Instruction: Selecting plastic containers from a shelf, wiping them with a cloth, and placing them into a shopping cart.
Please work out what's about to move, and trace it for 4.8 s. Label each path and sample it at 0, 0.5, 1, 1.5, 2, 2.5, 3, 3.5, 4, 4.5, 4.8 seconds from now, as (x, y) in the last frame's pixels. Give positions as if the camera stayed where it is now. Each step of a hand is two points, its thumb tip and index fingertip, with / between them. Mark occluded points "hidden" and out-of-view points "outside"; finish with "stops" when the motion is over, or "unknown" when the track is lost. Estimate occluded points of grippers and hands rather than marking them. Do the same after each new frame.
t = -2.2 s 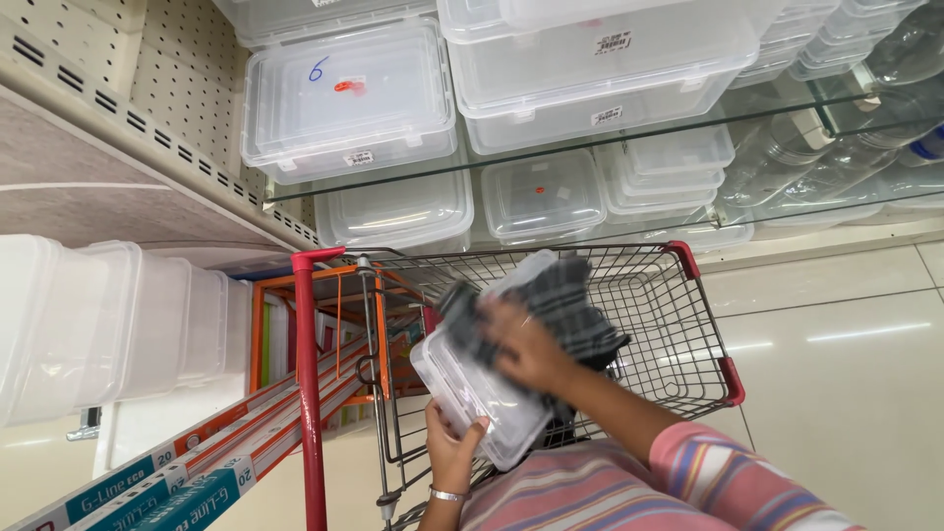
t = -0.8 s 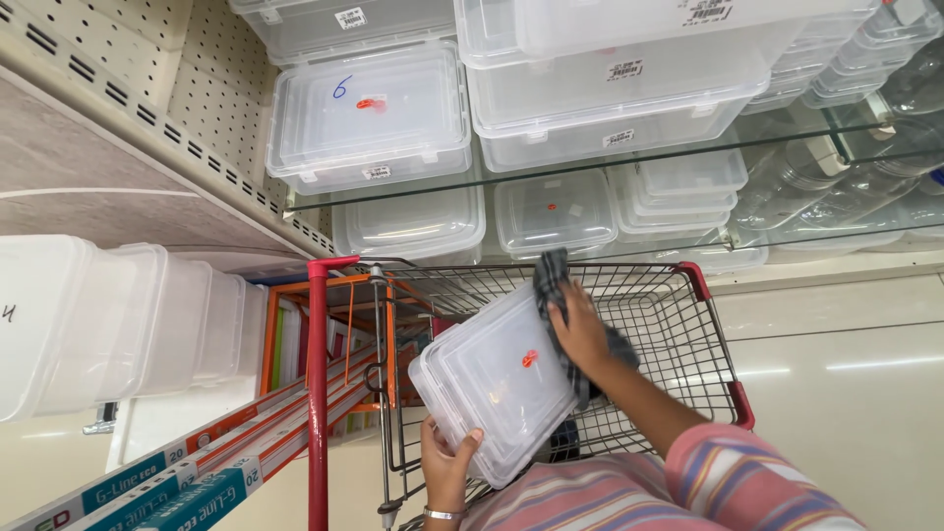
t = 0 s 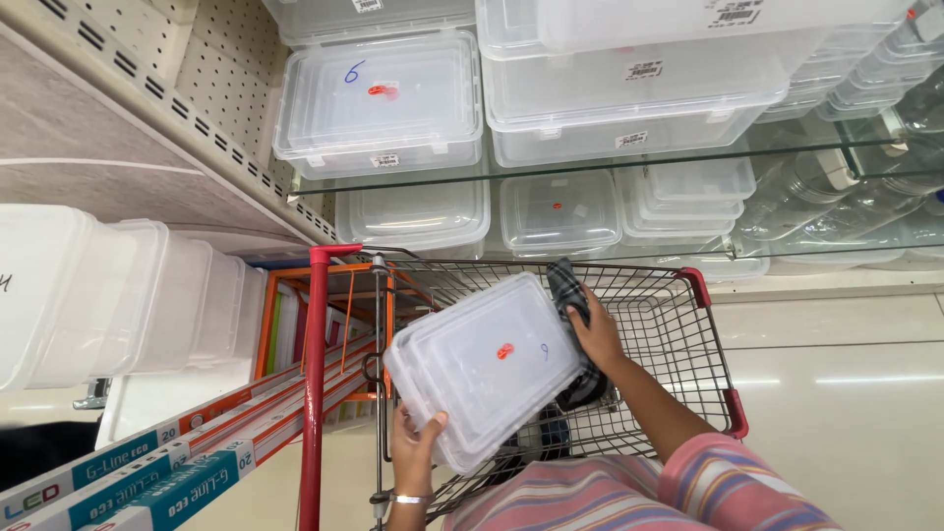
clear plastic container marked 6: (484, 369) (436, 314) (350, 137) (364, 57) stops
clear plastic container with red sticker: hidden (511, 372) (511, 372) (511, 372) (511, 372) (511, 372) (527, 381) (538, 377) (534, 353) (521, 332) (548, 360)
dark plaid cloth: (577, 332) (560, 358) (560, 358) (560, 358) (560, 358) (560, 358) (581, 337) (598, 344) (640, 328) (608, 340) (626, 354)
left hand: (440, 415)/(416, 397) (335, 387)/(358, 341) (235, 214)/(267, 189) (354, 140)/(287, 109) (348, 138)/(282, 90) (496, 305)/(475, 273) (518, 405)/(485, 403) (526, 403)/(498, 414) (519, 380)/(495, 375) (518, 397)/(497, 369) (525, 424)/(489, 381)
right hand: (568, 307)/(581, 286) (554, 338)/(567, 279) (456, 189)/(493, 137) (442, 177)/(453, 119) (444, 174)/(451, 108) (525, 339)/(522, 319) (576, 380)/(585, 383) (587, 402)/(607, 396) (712, 324)/(710, 335) (548, 411)/(526, 385) (595, 311)/(597, 286)

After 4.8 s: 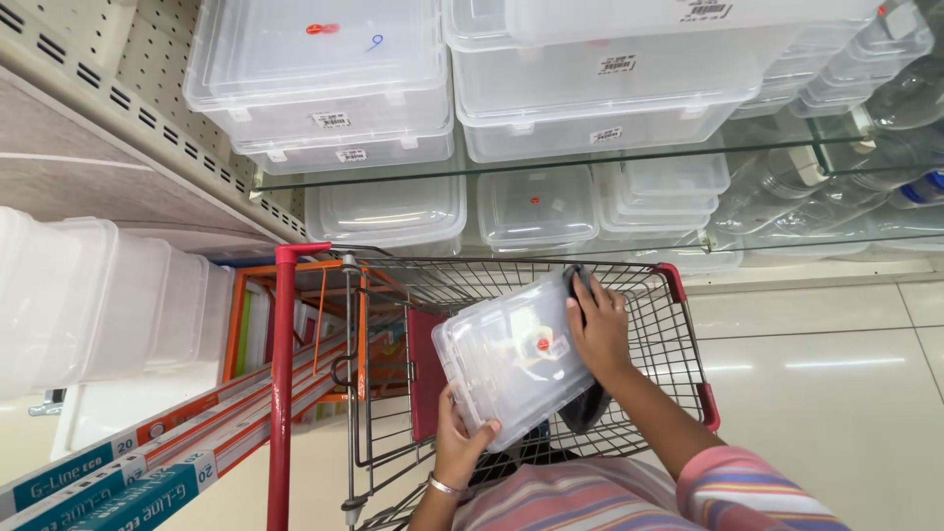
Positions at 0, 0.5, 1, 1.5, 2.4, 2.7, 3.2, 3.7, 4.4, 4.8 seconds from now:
clear plastic container with red sticker: (516, 358) (492, 382) (470, 395) (532, 368) (496, 329) (476, 356) (487, 397) (528, 372) (515, 365) (505, 341)
dark plaid cloth: (587, 354) (584, 368) (543, 407) (581, 402) (577, 363) (571, 350) (589, 377) (597, 383) (600, 389) (589, 381)
left hand: (494, 422)/(460, 380) (496, 441)/(458, 386) (471, 459)/(438, 403) (416, 410)/(448, 374) (470, 387)/(415, 341) (457, 400)/(400, 348) (496, 414)/(443, 360) (521, 436)/(428, 353) (509, 430)/(462, 372) (487, 426)/(436, 372)
right hand: (562, 310)/(565, 285) (534, 322)/(534, 292) (469, 399)/(466, 364) (635, 303)/(617, 294) (508, 431)/(506, 410) (509, 377)/(507, 348) (509, 342)/(507, 317) (616, 276)/(595, 265) (573, 331)/(559, 295) (606, 278)/(575, 279)

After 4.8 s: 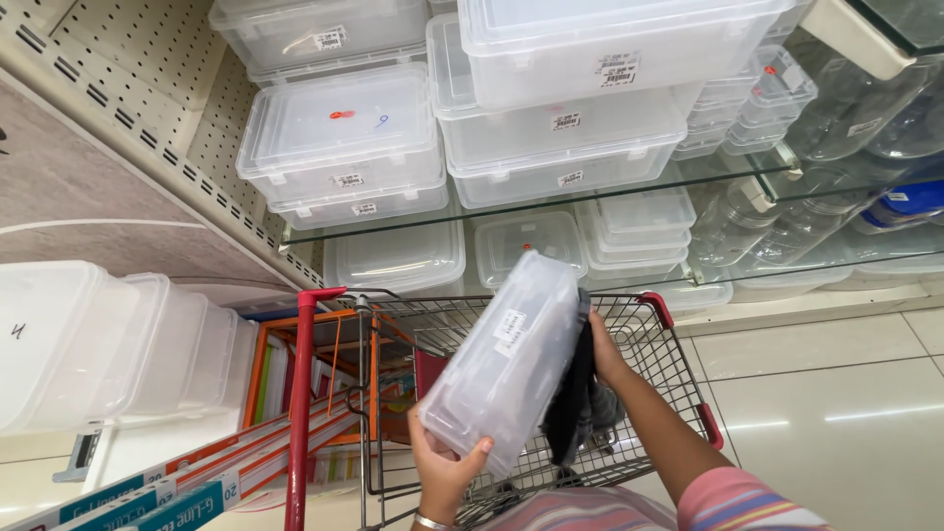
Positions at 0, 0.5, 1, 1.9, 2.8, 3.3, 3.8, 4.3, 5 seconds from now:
clear plastic container with red sticker: (501, 361) (510, 369) (474, 353) (454, 350) (482, 337) (486, 325) (359, 253) (312, 122) (329, 107)
dark plaid cloth: (575, 386) (561, 365) (492, 376) (501, 400) (528, 417) (486, 441) stops
left hand: (488, 439)/(440, 394) (513, 438)/(463, 360) (515, 423)/(451, 357) (442, 393)/(436, 366) (485, 385)/(465, 350) (513, 393)/(490, 343) (414, 325)/(449, 296) (388, 183)/(394, 138) (347, 154)/(335, 111)
right hand: (592, 306)/(566, 310) (554, 299)/(547, 291) (503, 409)/(498, 404) (510, 327)/(506, 296) (524, 371)/(506, 372) (546, 379)/(548, 372) (470, 342)/(440, 289) (412, 191)/(399, 129) (425, 147)/(371, 113)

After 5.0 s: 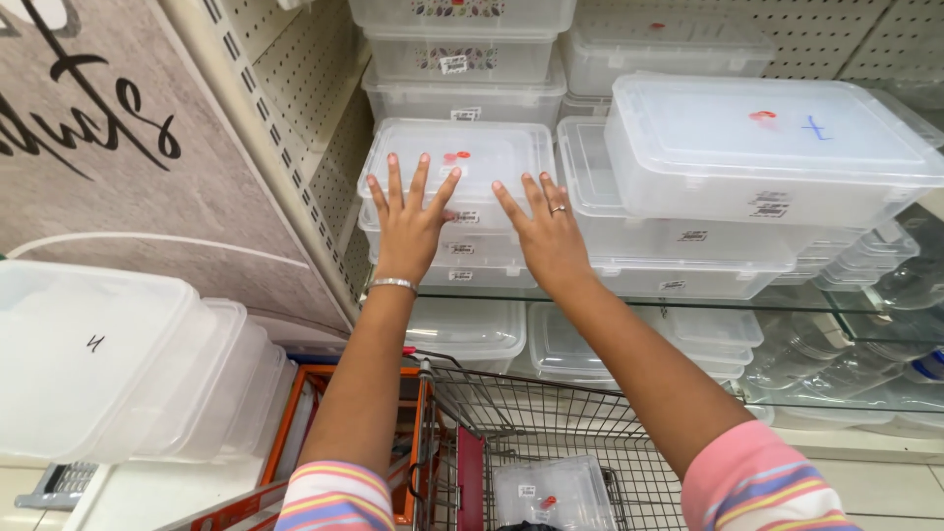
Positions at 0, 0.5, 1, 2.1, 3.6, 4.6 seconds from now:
clear plastic container with red sticker: (459, 170) (458, 192) stops
clear plastic container with two white labels: (553, 496) (553, 496) (557, 506) (579, 511) (550, 511) (569, 500)
dark plaid cloth: (528, 527) (528, 527) outside outside (655, 492) outside
left hand: (451, 212)/(458, 172) (463, 259)/(483, 222) (522, 526)/(509, 501) outside outside/(489, 524) outside/(494, 517)
right hand: (534, 224)/(497, 183) (502, 286)/(490, 240) outside/(549, 512) (641, 515)/(646, 525) (606, 483)/(597, 468) outside/(527, 501)

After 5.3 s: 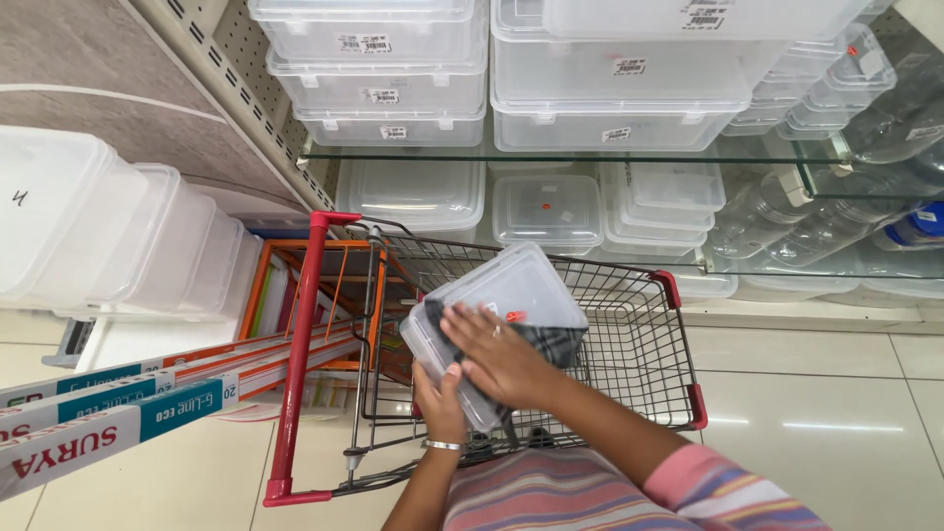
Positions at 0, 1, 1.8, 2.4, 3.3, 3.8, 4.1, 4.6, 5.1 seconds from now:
clear plastic container with two white labels: (494, 327) (483, 350) (474, 341) (484, 338) (476, 314) (466, 310) (498, 330) (483, 344) (489, 325)
dark plaid cloth: (516, 348) (565, 326) (544, 344) (539, 361) (489, 346) (516, 370) (495, 348) (548, 386) (545, 352)
left hand: (453, 367)/(434, 351) (465, 384)/(436, 355) (456, 367)/(429, 343) (468, 362)/(438, 338) (443, 339)/(420, 327) (438, 347)/(410, 323) (459, 346)/(440, 326) (446, 359)/(433, 334) (427, 332)/(428, 318)
right hand: (464, 364)/(447, 319) (532, 283)/(543, 245) (533, 303)/(544, 271) (542, 297)/(554, 267) (481, 368)/(470, 323) (521, 339)/(525, 302) (481, 342)/(470, 300) (559, 298)/(566, 269) (578, 311)/(570, 311)

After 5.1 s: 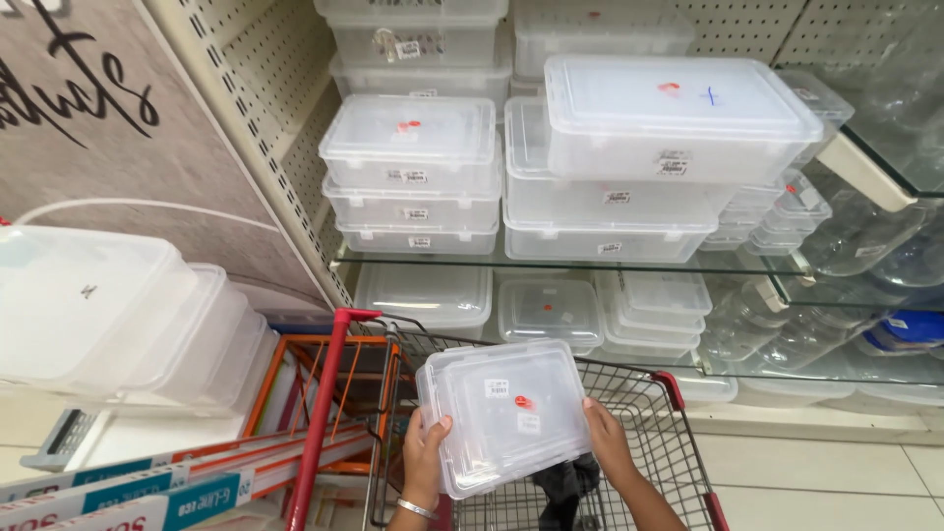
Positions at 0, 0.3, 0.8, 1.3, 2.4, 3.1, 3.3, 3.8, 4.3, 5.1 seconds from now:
clear plastic container with two white labels: (504, 413) (477, 350) (400, 126) (416, 102) (406, 101) stops
wire shopping cart with red handle: (524, 450) (524, 450) (524, 450) (524, 450) (524, 450) (519, 466) (531, 476) (570, 489) (594, 466) (560, 448)
left hand: (445, 419)/(444, 406) (391, 354)/(394, 350) (279, 155)/(314, 141) (351, 126)/(345, 128) (454, 272)/(423, 235) outside outside outside outside (568, 487)/(553, 484)
right hand: (587, 404)/(579, 404) (557, 376)/(565, 351) (476, 177)/(514, 130) (480, 137)/(503, 97) (455, 280)/(470, 227) outside outside outside outside (596, 499)/(592, 494)

